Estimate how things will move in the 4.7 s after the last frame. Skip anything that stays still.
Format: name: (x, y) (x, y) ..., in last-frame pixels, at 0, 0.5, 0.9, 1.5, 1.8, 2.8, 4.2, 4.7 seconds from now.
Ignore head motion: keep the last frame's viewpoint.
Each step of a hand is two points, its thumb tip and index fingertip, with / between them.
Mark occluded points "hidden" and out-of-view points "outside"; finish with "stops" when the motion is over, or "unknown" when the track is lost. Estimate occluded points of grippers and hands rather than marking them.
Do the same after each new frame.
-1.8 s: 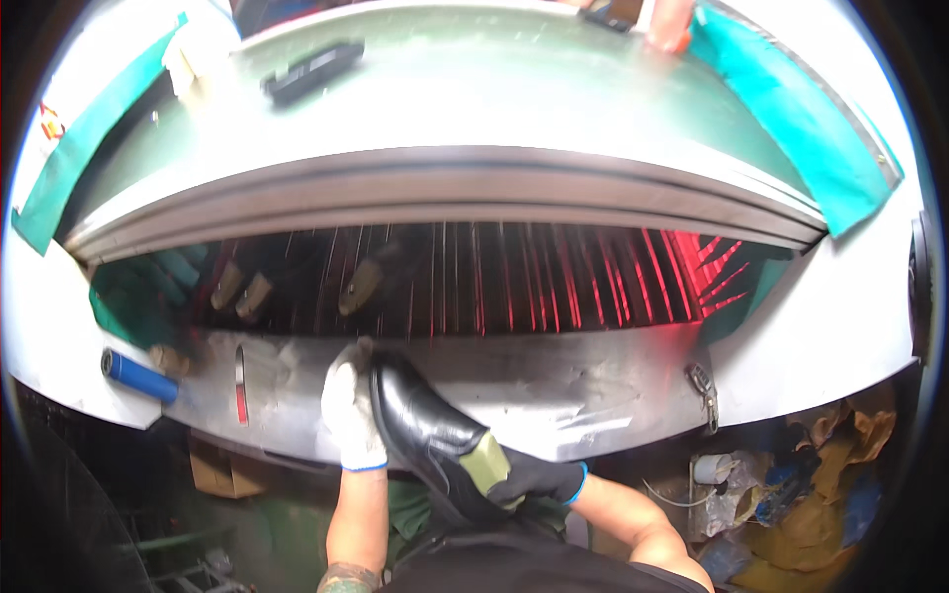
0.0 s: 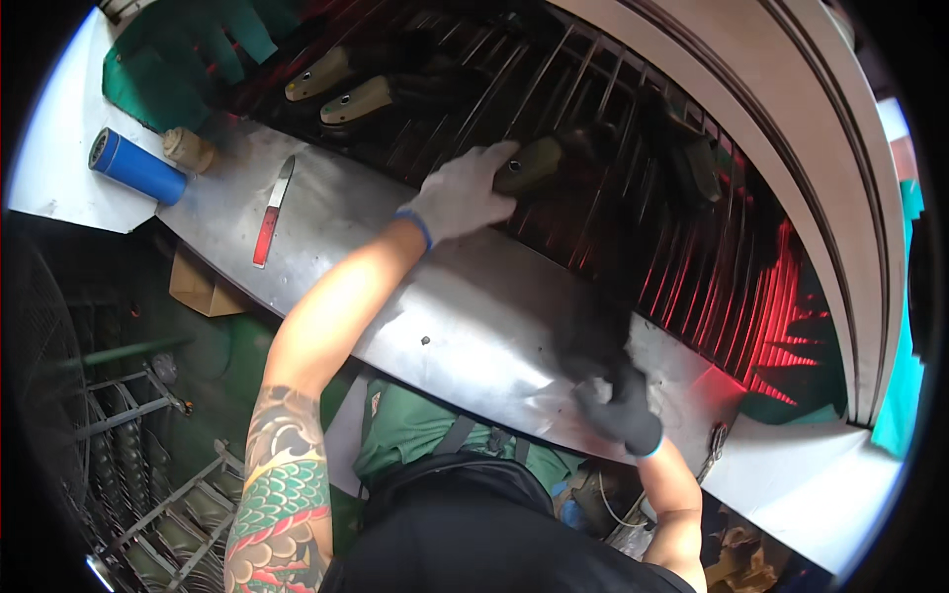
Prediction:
black leather shoe upper on green last: (552, 157) (496, 309) (398, 388) (545, 408) (549, 404) (529, 402) (533, 423) (508, 425)
black rubber sole: (596, 319) (543, 295) (495, 292) (568, 310) (561, 312) (498, 327) (466, 370) (476, 373)
left hand: (496, 201)/(507, 141) (410, 343)/(470, 291) (382, 419)/(387, 368) (442, 429)/(413, 371) (440, 426)/(412, 369) (435, 465)/(392, 369) (440, 446)/(457, 428) (468, 406)/(475, 346)
right hand: (580, 388)/(591, 334) (605, 245)/(617, 218) (549, 256)/(547, 217) (548, 420)/(593, 292) (541, 416)/(580, 296) (500, 432)/(505, 251) (500, 383)/(491, 324) (494, 396)/(484, 335)

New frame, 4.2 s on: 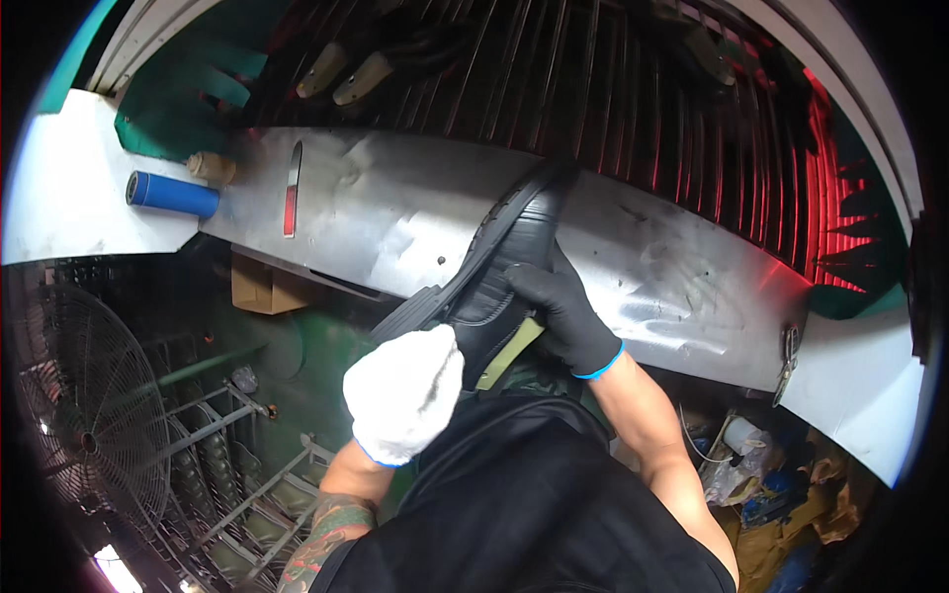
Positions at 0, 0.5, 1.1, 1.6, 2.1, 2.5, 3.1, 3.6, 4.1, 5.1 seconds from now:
black leather shoe upper on green last: (504, 282) (506, 302) (487, 295) (512, 271) (511, 226) (543, 215) (532, 210) (516, 330) (426, 359) (502, 273)
black rubber sole: (467, 267) (485, 274) (451, 311) (472, 251) (443, 230) (481, 218) (473, 218) (425, 342) (364, 379) (465, 274)
left hand: (455, 351)/(458, 322) (481, 308)/(473, 243) (468, 247)/(444, 195) (476, 332)/(411, 257) (458, 206)/(433, 105) (455, 160)/(455, 92) (450, 142)/(453, 81) (427, 421)/(429, 237) (346, 423)/(351, 345) (458, 293)/(459, 266)
right hand: (505, 275)/(495, 226) (505, 293)/(496, 242) (472, 306)/(509, 225) (599, 210)/(577, 174) (494, 265)/(541, 118) (514, 248)/(567, 134) (498, 238)/(549, 133) (490, 356)/(496, 251) (444, 368)/(410, 286) (498, 343)/(490, 309)

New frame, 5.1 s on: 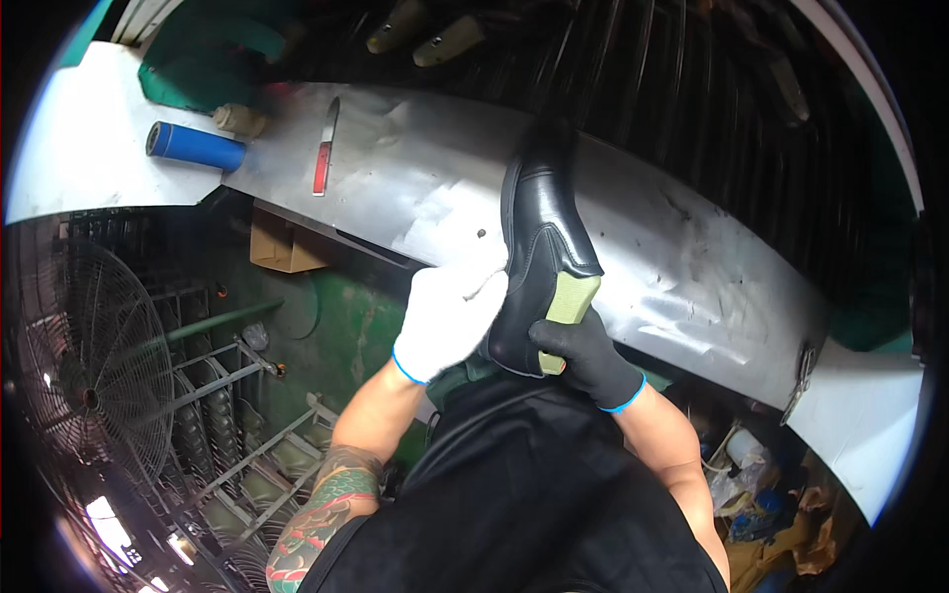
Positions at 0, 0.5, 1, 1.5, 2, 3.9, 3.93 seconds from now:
black leather shoe upper on green last: (543, 255) (547, 258) (490, 265) (571, 260) (540, 261) (563, 266) (566, 267)
black rubber sole: (504, 252) (501, 263) (500, 201) (528, 273) (496, 258) (519, 267) (522, 268)
left hand: (495, 271)/(498, 243) (503, 207)/(499, 232) (473, 208)/(515, 176) (521, 193)/(511, 147) (502, 350)/(486, 265) (506, 331)/(497, 287) (498, 316)/(490, 277)
right hand: (532, 327)/(525, 290) (551, 326)/(532, 269) (552, 353)/(560, 264) (597, 333)/(580, 255) (599, 256)/(550, 238) (560, 309)/(535, 277) (568, 314)/(539, 279)

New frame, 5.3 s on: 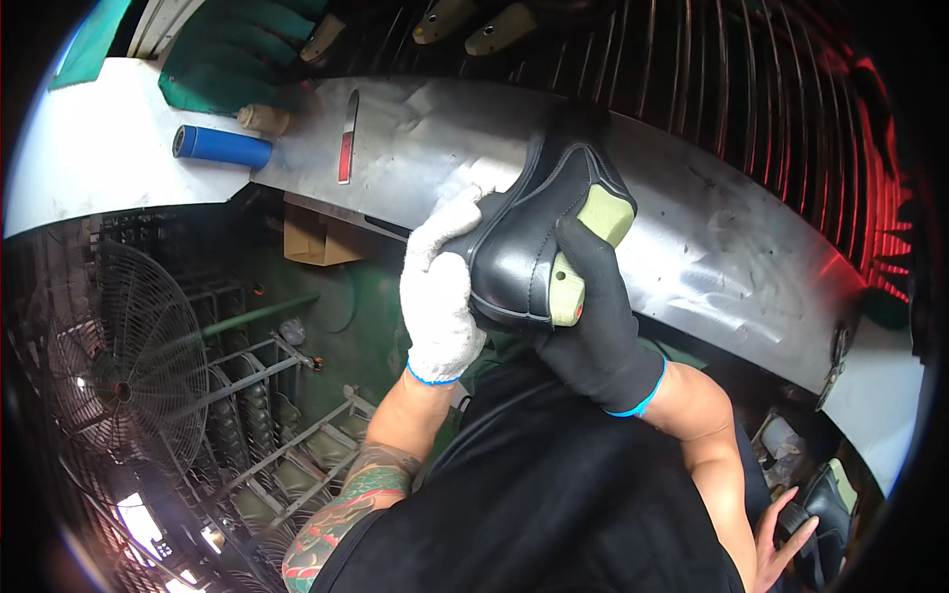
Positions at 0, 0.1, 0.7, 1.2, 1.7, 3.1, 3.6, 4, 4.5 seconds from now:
black leather shoe upper on green last: (541, 230) (545, 228) (544, 229) (517, 213) (533, 219) (675, 224) (671, 225) (655, 252) (655, 254)
black rubber sole: (482, 219) (493, 210) (477, 220) (454, 208) (478, 205) (603, 190) (603, 201) (633, 200) (638, 201)
left hand: (457, 266)/(467, 199) (464, 259)/(474, 194) (463, 269)/(471, 180) (410, 221)/(448, 179) (422, 246)/(462, 189) (587, 198)/(620, 123) (596, 227)/(615, 170) (587, 217)/(619, 165) (588, 211)/(624, 155)
right hand: (563, 226)/(516, 211) (558, 233)/(517, 215) (576, 214)/(519, 205) (548, 189)/(498, 185) (558, 207)/(499, 196) (752, 209)/(645, 172) (743, 217)/(650, 181) (689, 224)/(606, 196) (715, 215)/(615, 197)

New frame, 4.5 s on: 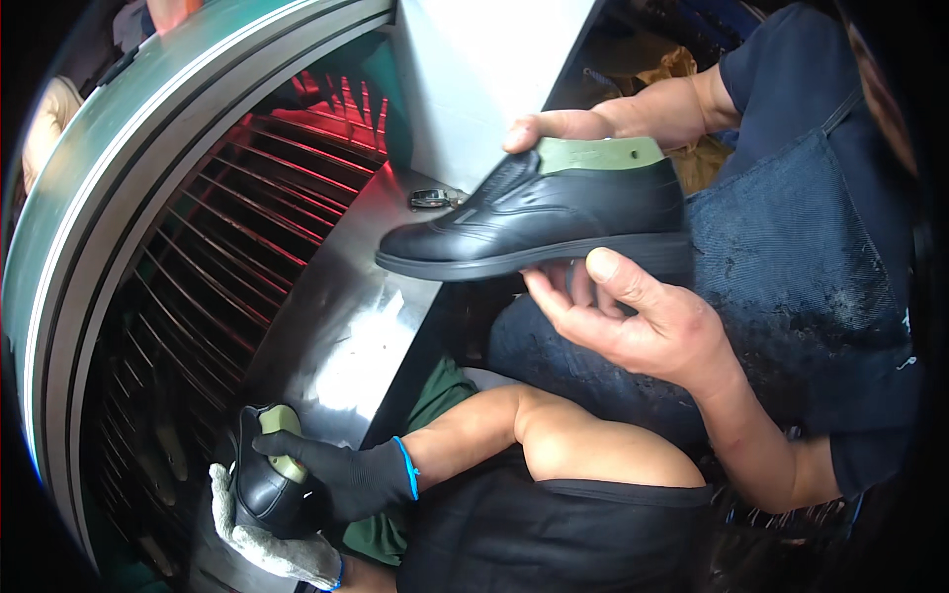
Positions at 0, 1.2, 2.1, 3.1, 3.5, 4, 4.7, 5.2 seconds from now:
black leather shoe upper on green last: (274, 471) (277, 464) (285, 461) (264, 288) hidden hidden hidden hidden
black rubber sole: (237, 482) (263, 509) (263, 506) (252, 324) hidden hidden hidden hidden
black leather shoe upper on green last: (162, 432) (162, 432) (162, 432) (162, 432) (162, 432) (162, 432) (162, 432) (191, 393)
black rubber sole: hidden hidden hidden hidden hidden hidden (213, 299) (265, 401)
left hand: (228, 526)/(215, 478) (247, 506)/(234, 485) (266, 510)/(233, 464) (288, 516)/(270, 511) (289, 514)/(265, 508) (287, 513)/(267, 507) (213, 452)/(175, 435) (215, 425)/(178, 405)
right hand: (242, 432)/(247, 482) (264, 426)/(250, 459) (278, 424)/(265, 455) (310, 316)/(289, 307) (255, 261)/(239, 247) (190, 287)/(180, 279) (209, 297)/(198, 283) (312, 377)/(308, 338)

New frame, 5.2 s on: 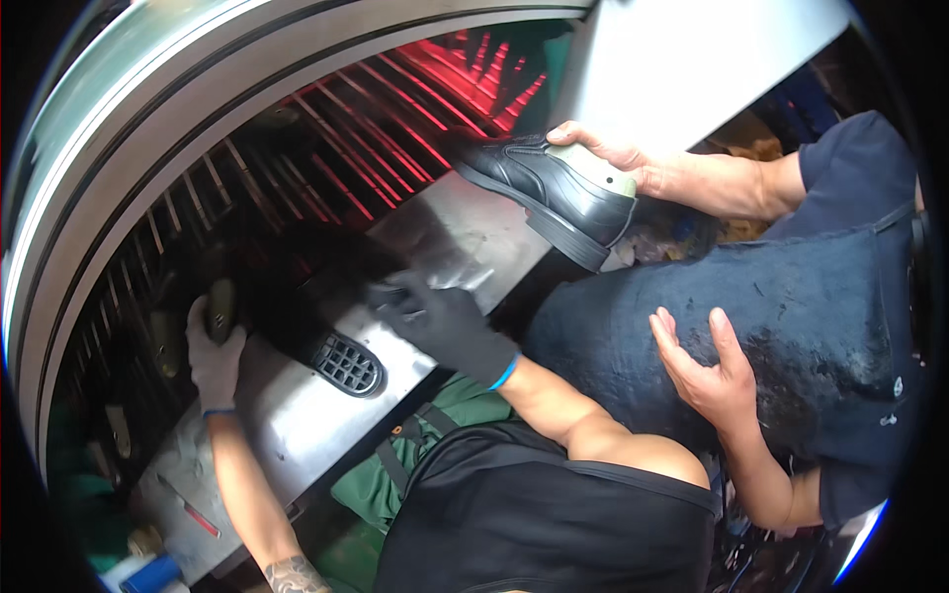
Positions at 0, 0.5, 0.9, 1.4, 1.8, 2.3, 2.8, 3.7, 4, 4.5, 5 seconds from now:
black leather shoe upper on green last: (222, 289) (207, 423) (236, 516) (256, 498) (249, 475) (247, 476) (223, 501) (248, 448) (288, 450) (265, 466) (276, 433)
black rubber sole: (319, 326) (309, 339) (292, 376) (222, 430) (202, 426) (203, 427) (239, 448) (240, 443) (278, 444) (246, 458) (262, 437)
left hand: (234, 331)/(198, 297) (255, 479)/(243, 401) (290, 558)/(270, 478) (346, 504)/(259, 518) (346, 490)/(266, 496) (346, 496)/(264, 503) (349, 532)/(278, 500) (328, 501)/(285, 486) (306, 463)/(261, 439) (246, 461)/(213, 440) (315, 483)/(252, 479)
right hand: (381, 318)/(390, 278) (310, 304)/(302, 291) (250, 305)/(224, 286) (232, 396)/(191, 352) (293, 466)/(195, 402) (286, 468)/(194, 403) (268, 498)/(168, 422) (286, 472)/(239, 386) (329, 470)/(268, 401) (323, 490)/(261, 390) (287, 325)/(265, 310)

